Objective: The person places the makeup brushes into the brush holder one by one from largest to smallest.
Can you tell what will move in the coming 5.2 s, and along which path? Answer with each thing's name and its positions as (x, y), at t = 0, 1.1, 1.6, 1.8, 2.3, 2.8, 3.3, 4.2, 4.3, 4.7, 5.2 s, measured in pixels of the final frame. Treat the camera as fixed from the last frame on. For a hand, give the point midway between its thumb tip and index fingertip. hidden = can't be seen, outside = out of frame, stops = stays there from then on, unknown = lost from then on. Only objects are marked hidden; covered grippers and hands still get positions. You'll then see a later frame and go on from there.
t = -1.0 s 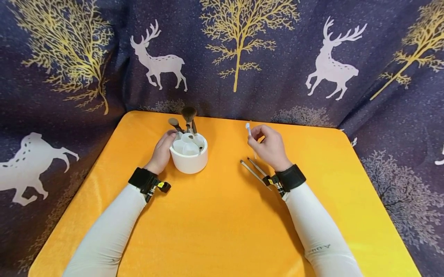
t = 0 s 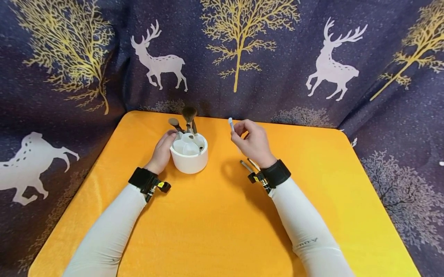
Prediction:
small white-bristled makeup brush: (234, 133) (215, 128) (206, 128) (204, 128) (201, 130) (200, 132) (199, 140) hidden hidden hidden hidden
right hand: (233, 132) (213, 125) (205, 125) (203, 125) (200, 125) (199, 128) (199, 129) (213, 129) (214, 129) (218, 131) (226, 133)

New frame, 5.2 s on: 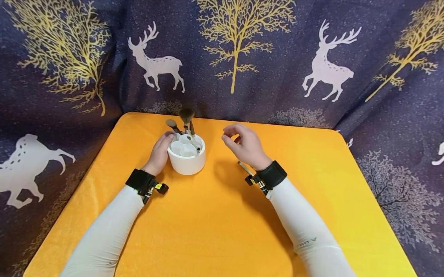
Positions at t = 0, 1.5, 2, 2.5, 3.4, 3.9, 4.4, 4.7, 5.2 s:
right hand: (223, 134) (245, 144) (253, 151) (253, 157) (253, 167) stops

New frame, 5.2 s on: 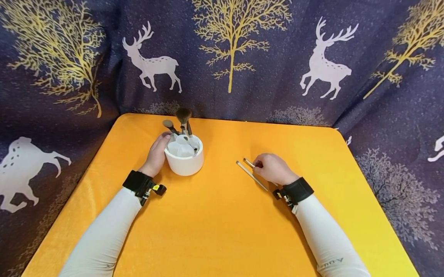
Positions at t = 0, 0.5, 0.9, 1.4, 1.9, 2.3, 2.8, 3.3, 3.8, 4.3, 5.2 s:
thin dark-tipped makeup brush: (257, 169) (256, 167) (257, 163) (257, 158) (255, 150) (251, 147) (242, 141) (232, 137) (218, 133) (208, 130) (198, 132)
right hand: (253, 168) (251, 165) (251, 160) (253, 153) (252, 145) (249, 143) (240, 138) (230, 134) (219, 130) (208, 127) (197, 130)

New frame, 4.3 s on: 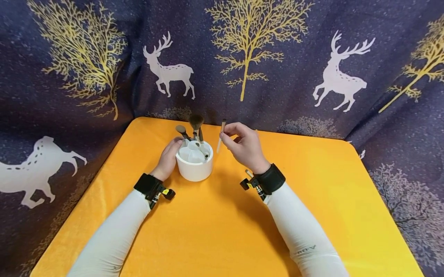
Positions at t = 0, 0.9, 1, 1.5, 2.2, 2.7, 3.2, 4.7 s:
thin dark-tipped makeup brush: (221, 137) (210, 138) (210, 138) (207, 140) (207, 153) stops
right hand: (221, 134) (210, 136) (210, 136) (208, 138) (218, 137) (231, 137) (241, 142) (254, 161)

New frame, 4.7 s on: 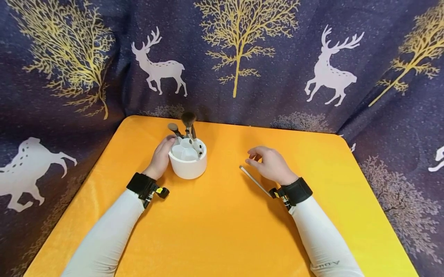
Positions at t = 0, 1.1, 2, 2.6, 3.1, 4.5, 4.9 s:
thin gray-tipped makeup brush: (256, 182) (256, 182) (255, 182) (256, 181) (255, 181) (239, 163) (232, 153)
right hand: (247, 158) (248, 172) (247, 177) (247, 176) (246, 176) (234, 159) (229, 149)

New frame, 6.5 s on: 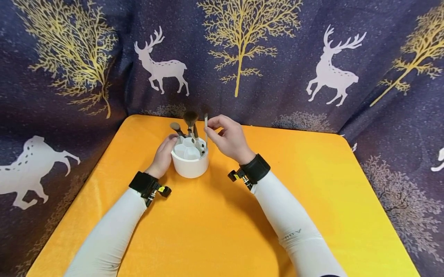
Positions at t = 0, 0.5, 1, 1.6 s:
thin gray-tipped makeup brush: (207, 132) (203, 133) (202, 135) (201, 142)

